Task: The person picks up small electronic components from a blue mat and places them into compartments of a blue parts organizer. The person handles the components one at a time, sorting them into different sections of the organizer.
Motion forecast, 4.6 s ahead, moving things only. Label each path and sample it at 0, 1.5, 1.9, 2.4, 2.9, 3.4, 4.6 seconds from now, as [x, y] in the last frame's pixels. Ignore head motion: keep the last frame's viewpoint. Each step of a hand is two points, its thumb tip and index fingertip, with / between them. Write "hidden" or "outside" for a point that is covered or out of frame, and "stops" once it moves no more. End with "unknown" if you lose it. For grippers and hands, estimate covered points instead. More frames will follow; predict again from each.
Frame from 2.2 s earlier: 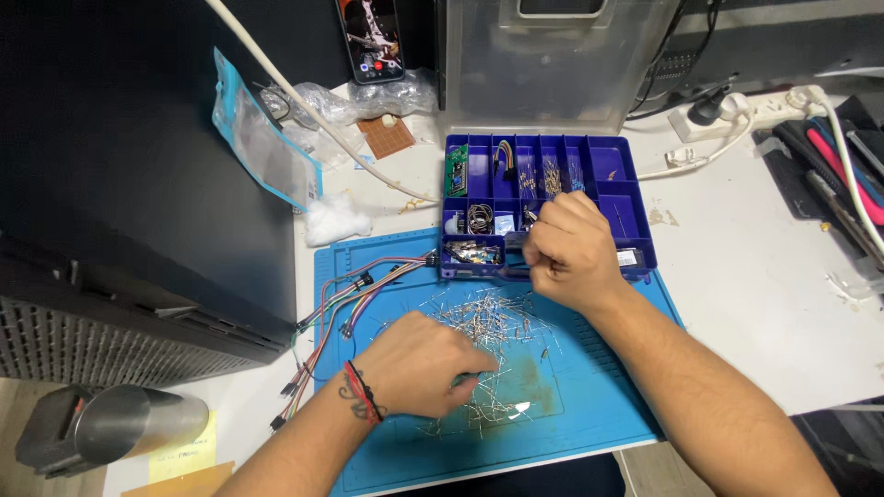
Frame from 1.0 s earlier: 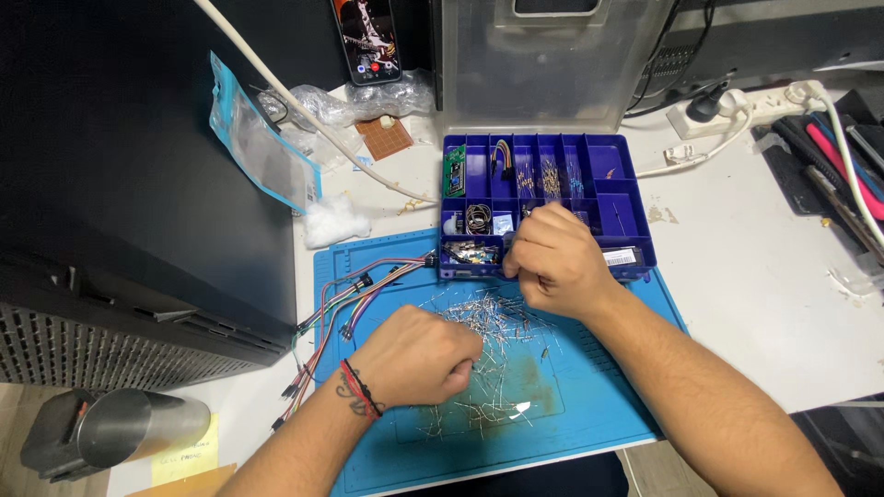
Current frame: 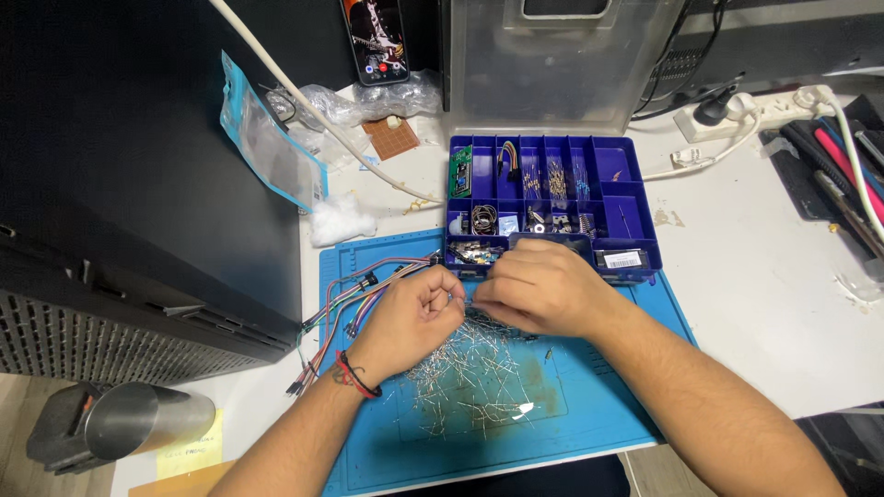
small blue resistor: [467, 305] [477, 290] [475, 293] [472, 290] stops
left hand: [459, 306]/[460, 304] [467, 288]/[471, 286] [464, 286]/[469, 289] [459, 286]/[465, 285] [457, 285]/[463, 285] [454, 284]/[463, 283] [462, 293]/[460, 293]

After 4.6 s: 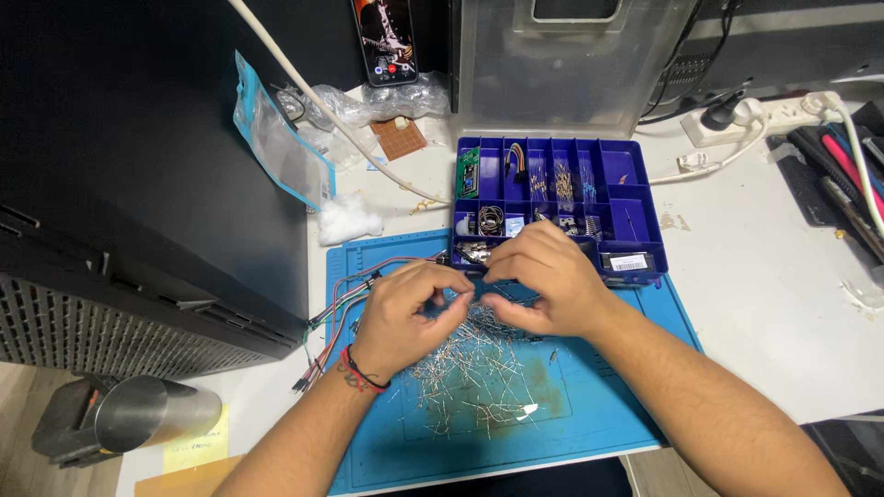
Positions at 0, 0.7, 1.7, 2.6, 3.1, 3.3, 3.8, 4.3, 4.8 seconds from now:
small blue resistor: [475, 293] [477, 286] [474, 287] [473, 291] [474, 288] [474, 285] [559, 188] hidden hidden
left hand: [469, 292]/[468, 292] [465, 281]/[469, 282] [463, 283]/[467, 283] [466, 287]/[466, 284] [463, 283]/[466, 281] [464, 284]/[463, 281] [454, 275]/[453, 270] [460, 287]/[460, 281] [476, 341]/[473, 323]
right hand: [482, 293]/[486, 281] [481, 288]/[480, 285] [480, 285]/[481, 280] [477, 292]/[480, 291] [481, 287]/[482, 288] [482, 283]/[484, 283] [564, 188]/[570, 192] [583, 179]/[579, 164] [565, 202]/[584, 202]

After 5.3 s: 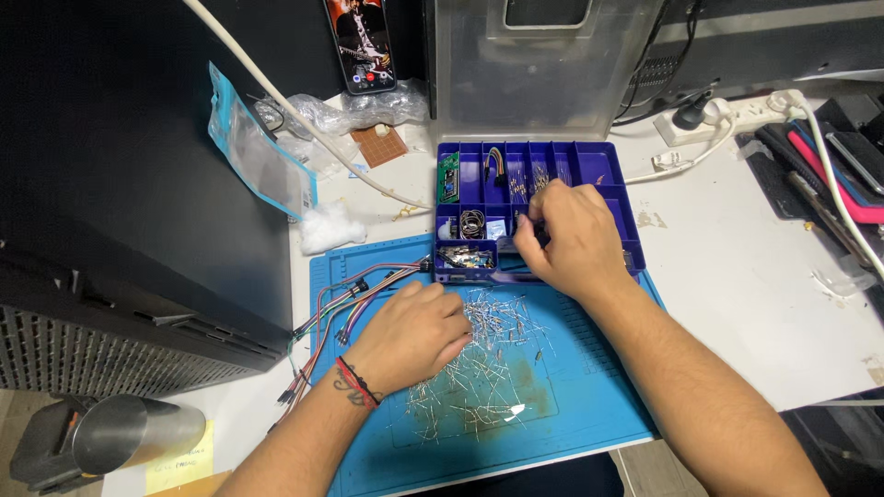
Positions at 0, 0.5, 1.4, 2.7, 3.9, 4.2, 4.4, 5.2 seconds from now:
left hand: [468, 340]/[457, 334] [461, 308]/[459, 303] [456, 293]/[458, 290] [456, 289]/[466, 284] [460, 296]/[458, 283] [460, 299]/[450, 299] [460, 299]/[448, 301] [456, 294]/[461, 287]
right hand: [522, 215]/[533, 219] [484, 292]/[493, 269] [467, 293]/[468, 291] [466, 292]/[472, 293] [463, 291]/[469, 292] stops

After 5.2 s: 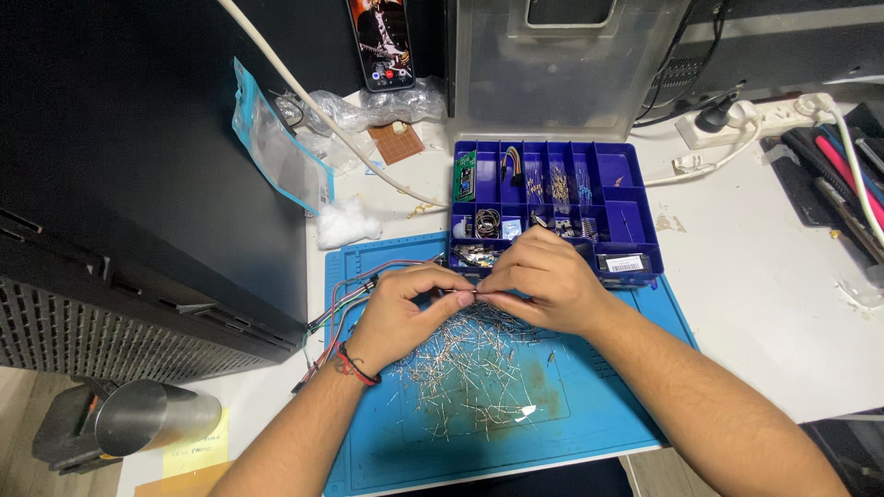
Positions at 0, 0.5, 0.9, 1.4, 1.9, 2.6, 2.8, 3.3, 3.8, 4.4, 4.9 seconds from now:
small blue resistor: [475, 293] [476, 291] [474, 289] [477, 288] [476, 289] [474, 290] [474, 291] [474, 286] [486, 258] [574, 185] hidden
left hand: [470, 293]/[475, 286] [467, 291]/[470, 285] [465, 289]/[469, 286] [470, 293]/[471, 286] [464, 291]/[469, 286] [465, 290]/[470, 287] [465, 291]/[470, 286] [459, 287]/[467, 283] [460, 285]/[461, 267] [466, 296]/[461, 291] [457, 319]/[453, 318]
right hand: [477, 291]/[479, 290] [475, 289]/[477, 288] [478, 286]/[477, 282] [480, 282]/[482, 281] [484, 278]/[493, 283] [477, 287]/[482, 285] [478, 288]/[483, 285] [479, 280]/[483, 281] [490, 259]/[494, 259] [579, 188]/[583, 185] [567, 187]/[576, 192]

